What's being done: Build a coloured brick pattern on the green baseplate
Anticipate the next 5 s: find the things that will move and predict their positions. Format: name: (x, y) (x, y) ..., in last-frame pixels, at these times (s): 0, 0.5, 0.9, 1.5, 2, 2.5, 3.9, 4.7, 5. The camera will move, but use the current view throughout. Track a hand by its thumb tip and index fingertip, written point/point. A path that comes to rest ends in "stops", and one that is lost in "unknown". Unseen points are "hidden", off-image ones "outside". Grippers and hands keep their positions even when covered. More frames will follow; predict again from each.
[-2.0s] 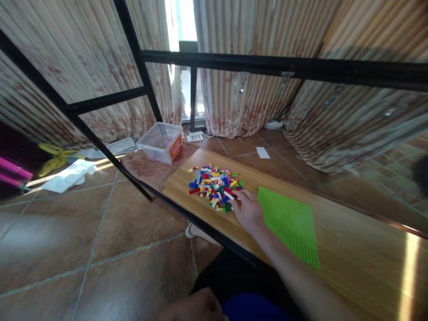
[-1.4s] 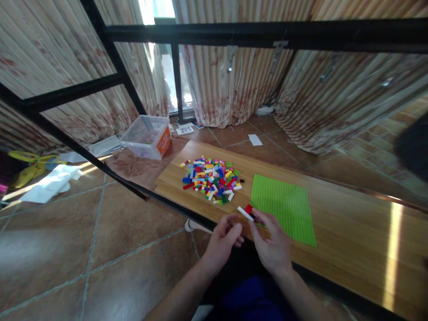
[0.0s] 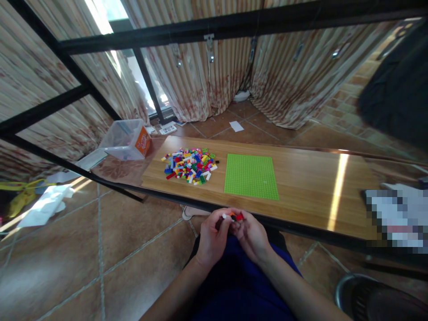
long white brick: (227, 217) (223, 216) (225, 216) (219, 209) (203, 209) hidden (204, 185) stops
joined red and orange bricks: (237, 217) (230, 215) (231, 214) (232, 208) (216, 169) hidden (217, 165) stops
blue brick: hidden hidden hidden hidden hidden hidden (189, 177) (228, 188) (234, 188)
dark green brick: hidden hidden hidden hidden hidden hidden hidden (252, 172) (265, 183)
left hand: (229, 218)/(233, 213) (227, 217)/(231, 215) (229, 215)/(235, 214) (217, 208)/(221, 207) (201, 203)/(203, 202) (202, 189)/(203, 181) (193, 180)/(191, 178) (231, 194)/(230, 190) (234, 192)/(236, 188)
right hand: (239, 210)/(230, 210) (232, 214)/(225, 213) (232, 214)/(227, 213) (231, 200)/(229, 202) (215, 171)/(212, 167) (204, 176)/(201, 169) (208, 175)/(206, 172) (248, 177)/(247, 176) (262, 185)/(262, 184)

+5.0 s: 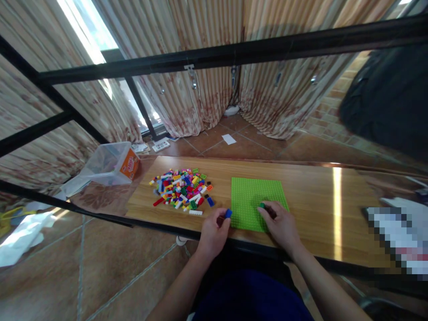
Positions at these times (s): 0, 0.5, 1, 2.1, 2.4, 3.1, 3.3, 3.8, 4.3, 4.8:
blue brick: (228, 214) (246, 189) (247, 190) (250, 192) stops
dark green brick: (261, 206) (271, 198) (272, 200) hidden hidden hidden hidden hidden hidden hidden
left hand: (228, 219)/(231, 214) (243, 193)/(249, 190) (242, 196)/(247, 185) (237, 193)/(244, 184) (238, 194)/(244, 185) (242, 194)/(250, 191) stops
right hand: (258, 209)/(259, 206) (271, 201)/(268, 195) (271, 203)/(267, 196) (255, 194)/(251, 191) (257, 194)/(253, 190) (256, 193)/(251, 190) (255, 193)/(251, 189) (255, 192)/(250, 189) (254, 188)/(251, 191) (260, 185)/(256, 185)

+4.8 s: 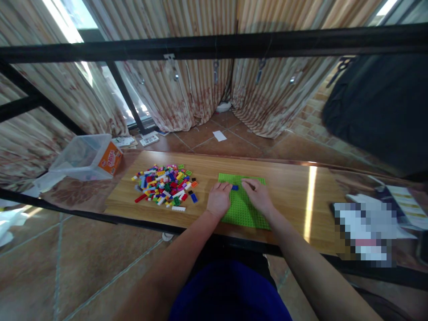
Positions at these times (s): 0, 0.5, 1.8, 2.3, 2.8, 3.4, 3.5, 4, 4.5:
dark green brick: hidden (251, 193) (241, 187) (240, 186) (242, 187) stops
left hand: (227, 192)/(233, 186) (232, 194)/(238, 188) (230, 194)/(237, 187) (234, 195)/(239, 186) (236, 196)/(240, 186) (237, 198)/(240, 188) stops
right hand: (243, 182)/(239, 182) (252, 197)/(246, 191) (242, 189)/(239, 186) (242, 189)/(239, 188) (242, 189)/(239, 188) (242, 190)/(241, 188) (242, 190)/(241, 188) (245, 190)/(243, 187) (189, 192)/(186, 194)

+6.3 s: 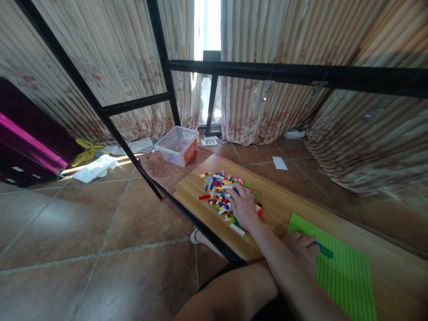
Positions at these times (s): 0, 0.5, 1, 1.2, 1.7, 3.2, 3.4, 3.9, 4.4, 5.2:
small light blue brick: hidden (248, 196) (319, 235) (329, 259) (290, 277) (262, 258) (256, 251) (249, 239) (269, 246) (328, 272)
long red brick: hidden (244, 193) (309, 228) (312, 252) (282, 279) (248, 249) (244, 246) (241, 249) (255, 254) hidden
small yellow brick: hidden hidden hidden hidden (291, 274) (266, 261) hidden hidden hidden hidden
left hand: (317, 258)/(314, 253) (314, 253)/(315, 253) (315, 237)/(313, 238) (311, 236)/(312, 249) (298, 264)/(284, 273) (265, 258)/(260, 261) (259, 249)/(257, 254) (251, 237)/(251, 240) (262, 235)/(265, 249) (241, 194)/(245, 192)
right hand: (230, 198)/(226, 192) (248, 198)/(245, 195) (326, 244)/(316, 231) (329, 264)/(315, 249) (288, 278)/(280, 269) (261, 264)/(259, 256) (264, 255)/(260, 251) (264, 220)/(257, 215) (270, 248)/(263, 240) (328, 274)/(320, 266)

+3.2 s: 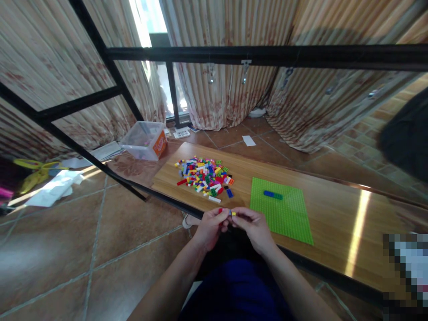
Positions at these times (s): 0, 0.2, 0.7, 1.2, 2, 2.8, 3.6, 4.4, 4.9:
small light blue brick: (230, 212) (227, 210) (222, 204) (236, 204) (278, 208) (284, 195) stops
left hand: (232, 212)/(231, 217) (228, 207)/(229, 213) (223, 202)/(225, 205) (231, 198)/(236, 207) (212, 172)/(215, 170) (269, 204)/(272, 191) (278, 208)/(283, 197) (276, 207)/(281, 197) (259, 205)/(256, 189)
right hand: (230, 217)/(230, 213) (233, 211)/(232, 210) (234, 187)/(229, 185) (237, 205)/(233, 201) (278, 210)/(275, 207) (286, 198)/(280, 194) (285, 197)/(281, 187) (285, 197)/(280, 187) (297, 194)/(290, 186)

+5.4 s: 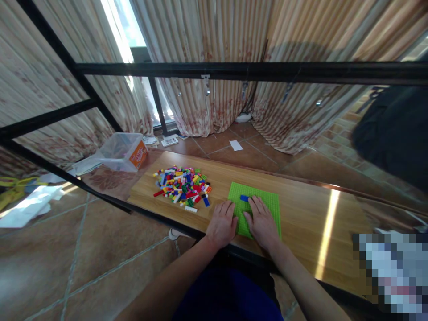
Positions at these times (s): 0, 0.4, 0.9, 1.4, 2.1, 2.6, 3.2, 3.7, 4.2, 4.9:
green baseplate: (253, 211) (253, 211) (253, 211) (253, 211) (246, 220) (247, 225) stops
left hand: (236, 218)/(236, 206) (231, 225)/(233, 212) (198, 224)/(202, 214) (196, 223)/(202, 218) (202, 222)/(209, 214) (230, 206)/(234, 206) (230, 209)/(234, 209) (230, 209)/(234, 209) (231, 209)/(237, 206) (240, 210)/(243, 209)
right hand: (244, 213)/(246, 199) (240, 210)/(242, 197) (235, 209)/(235, 199) (209, 221)/(206, 210) (242, 211)/(239, 204) (246, 209)/(242, 205) (244, 209)/(240, 208) (243, 209)/(239, 208) (256, 215)/(251, 210) (255, 212)/(254, 209)

